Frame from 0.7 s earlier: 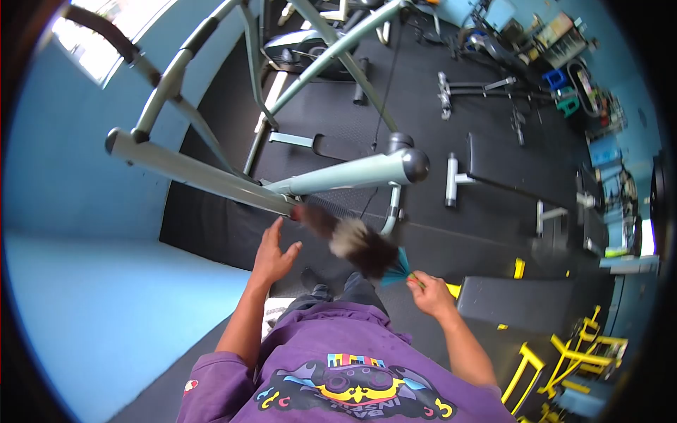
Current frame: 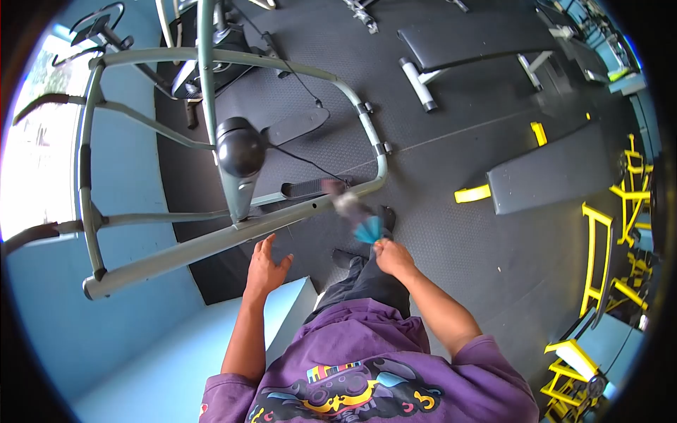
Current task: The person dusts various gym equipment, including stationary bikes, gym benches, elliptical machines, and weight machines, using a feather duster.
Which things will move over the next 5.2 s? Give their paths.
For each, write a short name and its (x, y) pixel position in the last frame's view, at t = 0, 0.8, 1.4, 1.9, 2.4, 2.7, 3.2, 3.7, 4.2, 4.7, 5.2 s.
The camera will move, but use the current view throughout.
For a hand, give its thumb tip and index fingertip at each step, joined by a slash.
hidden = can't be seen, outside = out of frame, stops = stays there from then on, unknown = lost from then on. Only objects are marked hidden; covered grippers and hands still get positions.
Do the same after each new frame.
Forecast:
feather duster with blue collar: (358, 215) (404, 189) (410, 156) (400, 149) (378, 181) (381, 172) (414, 98) (402, 122) (393, 122) (352, 58) (273, 8)
left hand: (289, 259)/(271, 236) (330, 222)/(312, 197) (332, 220)/(313, 193) (330, 222)/(312, 197) (339, 208)/(315, 190) (349, 209)/(328, 197) (384, 133)/(364, 131) (413, 109)/(399, 113) (407, 131)/(395, 137) (368, 104)/(355, 111) (345, 34)/(330, 43)
right hand: (378, 245)/(382, 247) (407, 207)/(407, 214) (424, 167)/(423, 169) (414, 167)/(415, 172) (406, 199)/(408, 207) (414, 183)/(422, 196) (441, 121)/(448, 129) (422, 115)/(425, 118) (412, 112)/(417, 116) (366, 52)/(370, 53) (298, 0)/(299, 3)

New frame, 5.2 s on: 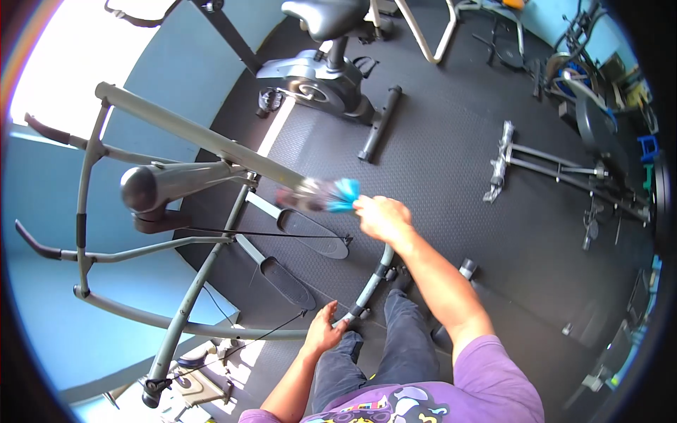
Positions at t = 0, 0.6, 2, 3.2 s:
feather duster with blue collar: (322, 196) (295, 189) (335, 198) (156, 84)
left hand: (347, 321)/(334, 302) (333, 283)/(317, 264) (348, 307)/(330, 284) (286, 161)/(243, 180)
right hand: (364, 217)/(366, 214) (343, 242)/(345, 236) (364, 234)/(367, 247) (218, 91)/(225, 103)

